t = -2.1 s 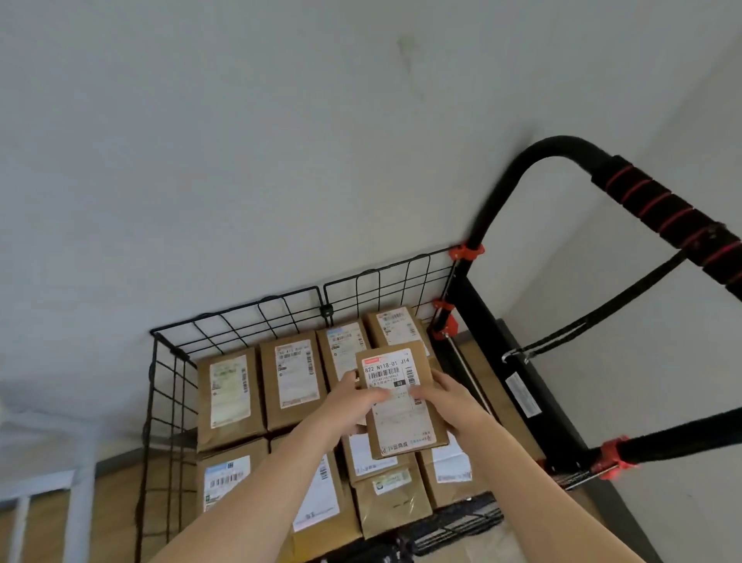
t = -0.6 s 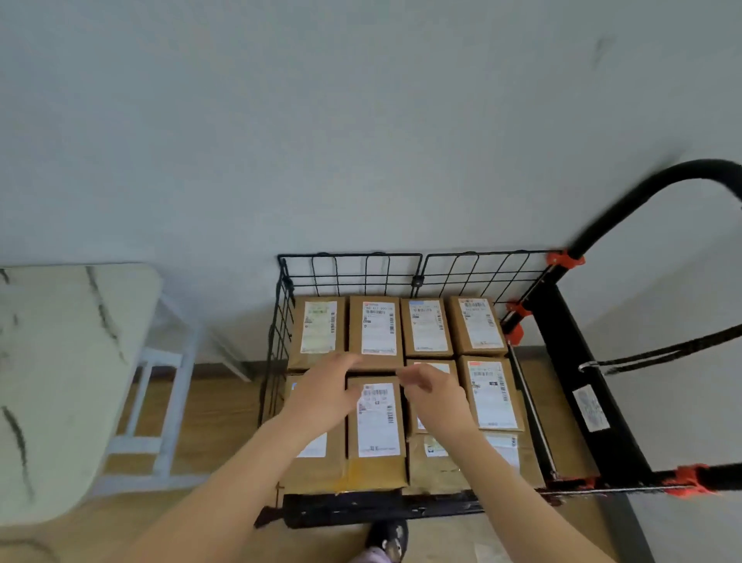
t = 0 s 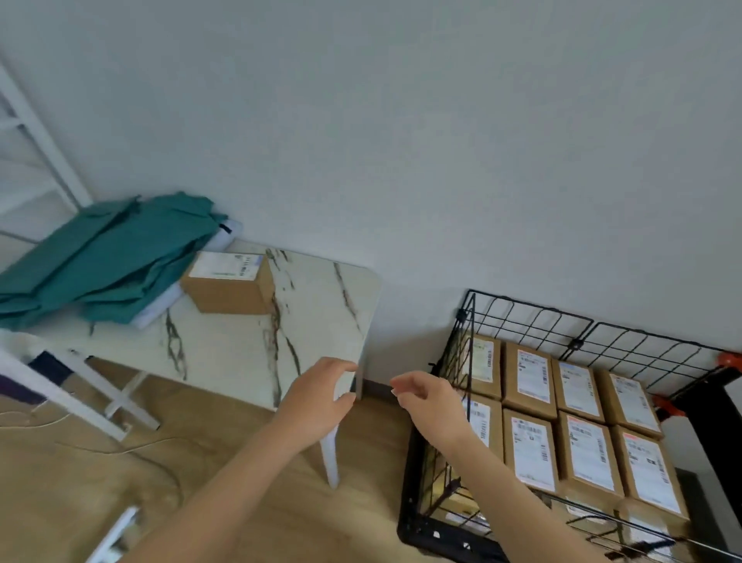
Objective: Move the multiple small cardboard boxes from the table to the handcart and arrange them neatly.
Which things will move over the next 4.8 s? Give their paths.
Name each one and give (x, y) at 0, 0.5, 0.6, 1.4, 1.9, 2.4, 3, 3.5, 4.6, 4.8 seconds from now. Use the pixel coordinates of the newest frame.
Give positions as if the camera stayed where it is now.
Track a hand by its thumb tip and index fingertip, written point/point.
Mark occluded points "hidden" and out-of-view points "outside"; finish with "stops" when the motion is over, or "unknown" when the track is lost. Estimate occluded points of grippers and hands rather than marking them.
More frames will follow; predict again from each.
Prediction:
small cardboard box with blue-marked label: (230, 282) (230, 282) (230, 282) (237, 272) (233, 275) (252, 296) (367, 323) (575, 388) (614, 507) (614, 510)
left hand: (354, 386)/(359, 358) (224, 342)/(221, 303) (213, 323)/(211, 284) (218, 279)/(230, 238) (213, 285)/(226, 242) (233, 310)/(250, 258) (350, 335)/(370, 283) (548, 401)/(566, 341) (584, 487)/(584, 451) (579, 479)/(581, 444)
right hand: (401, 391)/(386, 380) (294, 341)/(279, 327) (281, 321)/(269, 306) (248, 283)/(255, 252) (246, 293)/(254, 252) (265, 323)/(282, 276) (383, 357)/(412, 301) (601, 397)/(599, 365) (654, 523)/(655, 506) (650, 522)/(650, 509)

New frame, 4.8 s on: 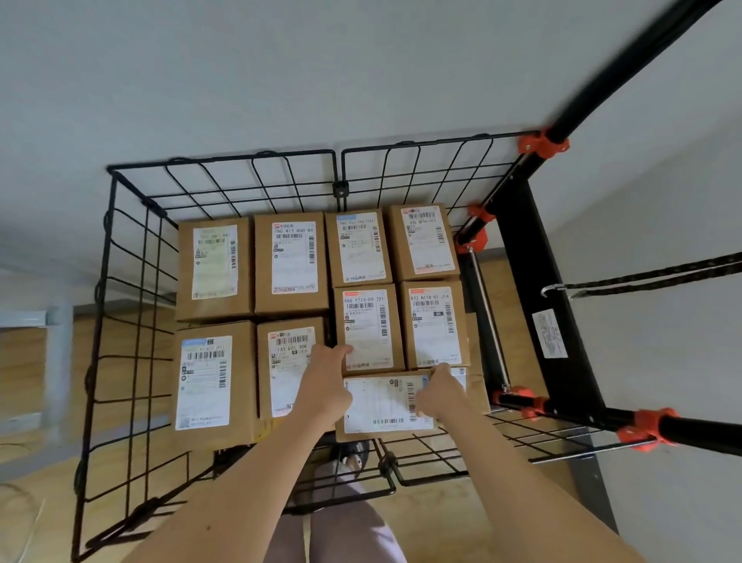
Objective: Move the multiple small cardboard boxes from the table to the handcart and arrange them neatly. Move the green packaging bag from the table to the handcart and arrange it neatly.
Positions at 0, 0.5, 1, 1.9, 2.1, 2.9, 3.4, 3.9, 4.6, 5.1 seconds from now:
small cardboard box with blue-marked label: (386, 405) (386, 405) (366, 418) stops
left hand: (339, 395)/(350, 340) (330, 391)/(332, 335) (170, 416)/(182, 363) outside outside outside outside outside outside outside
right hand: (425, 398)/(435, 372) (419, 395)/(432, 370) (277, 397)/(287, 344) outside outside outside outside outside unknown

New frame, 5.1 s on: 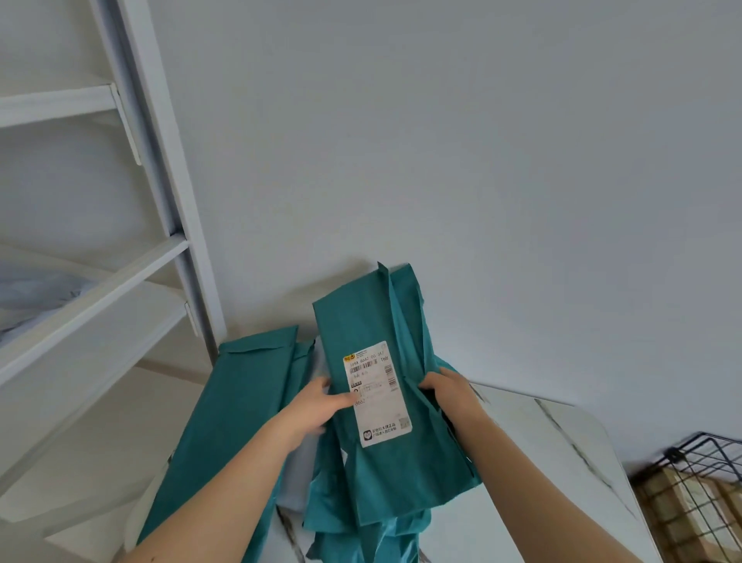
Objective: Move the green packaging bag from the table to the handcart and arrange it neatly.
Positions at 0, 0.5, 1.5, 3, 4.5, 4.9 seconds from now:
green mailer bag with yellow-marked label: (377, 400) (368, 399) outside outside outside outside
green mailer bag with white label: (431, 400) (455, 395) outside outside outside outside
left hand: (361, 397)/(350, 383) (318, 357)/(328, 373) (611, 446)/(619, 474) outside outside outside
right hand: (422, 388)/(418, 394) (482, 397)/(471, 401) outside outside outside outside

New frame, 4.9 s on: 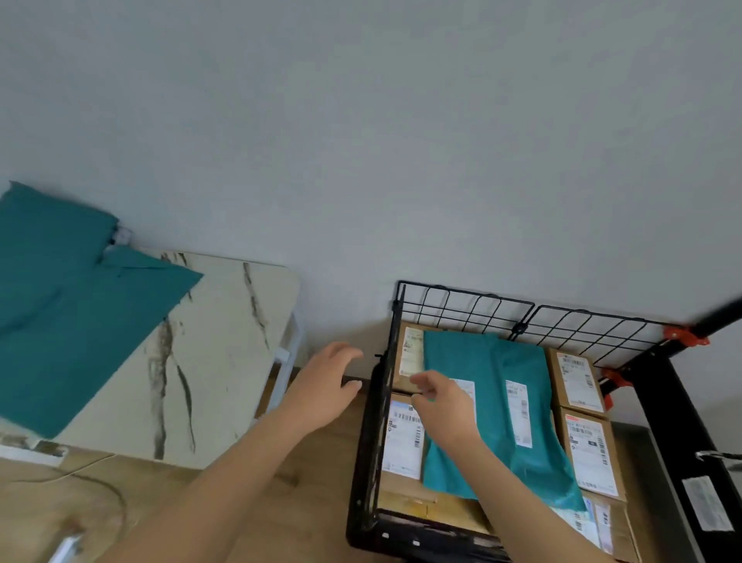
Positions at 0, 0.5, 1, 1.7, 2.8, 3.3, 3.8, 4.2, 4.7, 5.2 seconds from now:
plump green mailer bag with barcode label: (46, 244) (46, 244) (46, 244) (46, 244) (65, 268) (118, 231) (130, 269) (133, 269) (149, 322) (183, 345)
green mailer bag with yellow-marked label: (93, 337) (93, 337) (93, 337) (93, 337) (193, 283) (237, 312) (253, 328) (251, 332) (277, 310) (278, 301)
left hand: (361, 374)/(365, 345) (120, 408)/(132, 371) outside/(4, 339) outside outside (13, 192)/(9, 207) (67, 214)/(78, 222) (90, 269)/(99, 254) (80, 262)/(95, 268) (117, 300)/(136, 276)
right hand: (419, 394)/(408, 375) (217, 400)/(210, 383) (116, 342)/(106, 339) (36, 319)/(28, 303) (118, 302)/(124, 298) (197, 298)/(194, 293) (228, 317)/(231, 322) (199, 327)/(216, 323) (226, 322)/(231, 313) (231, 313)/(238, 307)

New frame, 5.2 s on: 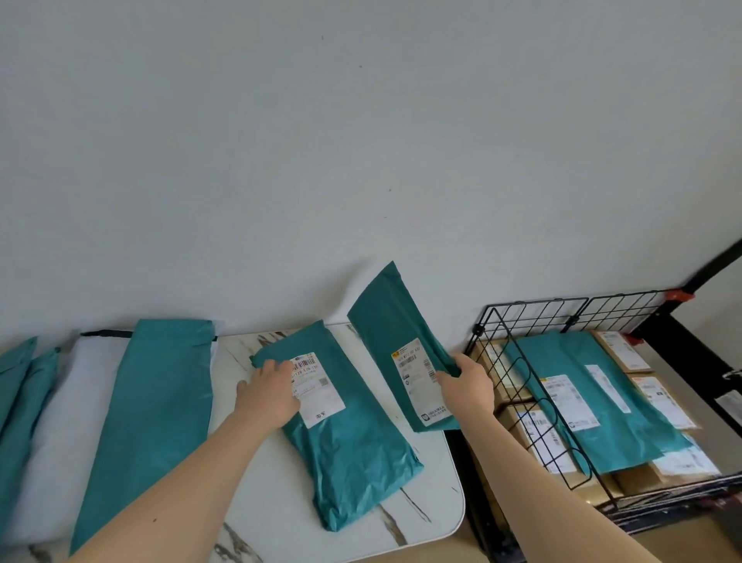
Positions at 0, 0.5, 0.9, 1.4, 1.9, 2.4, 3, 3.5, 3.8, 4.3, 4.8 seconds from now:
plump green mailer bag with barcode label: (336, 424) (330, 425) (332, 423) (350, 425) (404, 491) (525, 450) (623, 374) (591, 390) (591, 395) (575, 383) (575, 383)
green mailer bag with yellow-marked label: (406, 352) (388, 389) (389, 394) (423, 387) (502, 440) (618, 424) (685, 371) (638, 389) (636, 393) stops
left hand: (295, 395)/(292, 365) (312, 405)/(278, 410) (324, 401)/(312, 406) (329, 388)/(314, 388) (374, 450)/(355, 441) (504, 408)/(480, 398) (604, 346)/(588, 342) (572, 367)/(558, 366) (587, 394)/(548, 362) (584, 396)/(568, 355) (598, 376)/(578, 345)
right hand: (443, 369)/(438, 363) (432, 383)/(420, 382) (417, 394)/(421, 401) (448, 377)/(451, 391) (535, 447)/(527, 437) (665, 432)/(647, 420) (727, 368)/(708, 365) (666, 380)/(653, 379) (652, 398)/(639, 368) (651, 402)/(629, 372) (644, 375)/(626, 353)

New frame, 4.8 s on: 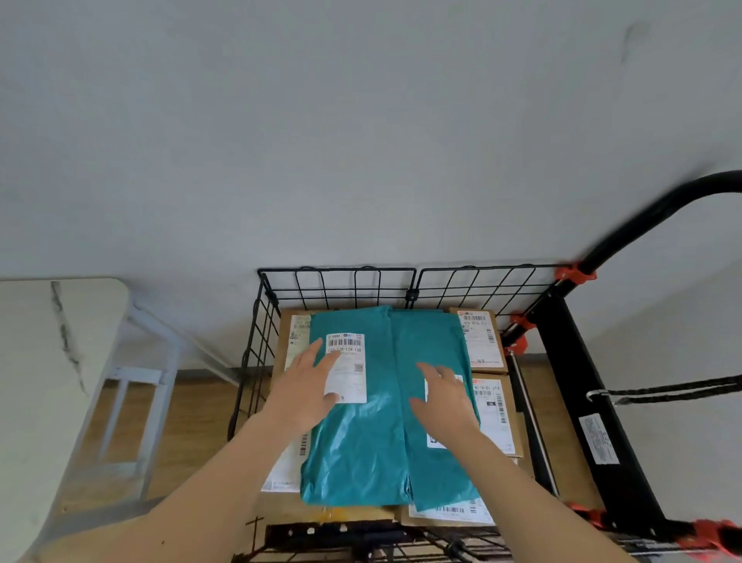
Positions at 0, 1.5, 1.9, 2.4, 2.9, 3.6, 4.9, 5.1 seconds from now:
left hand: (338, 388)/(338, 340) outside outside outside outside outside outside outside
right hand: (416, 393)/(419, 356) outside outside outside outside outside outside outside

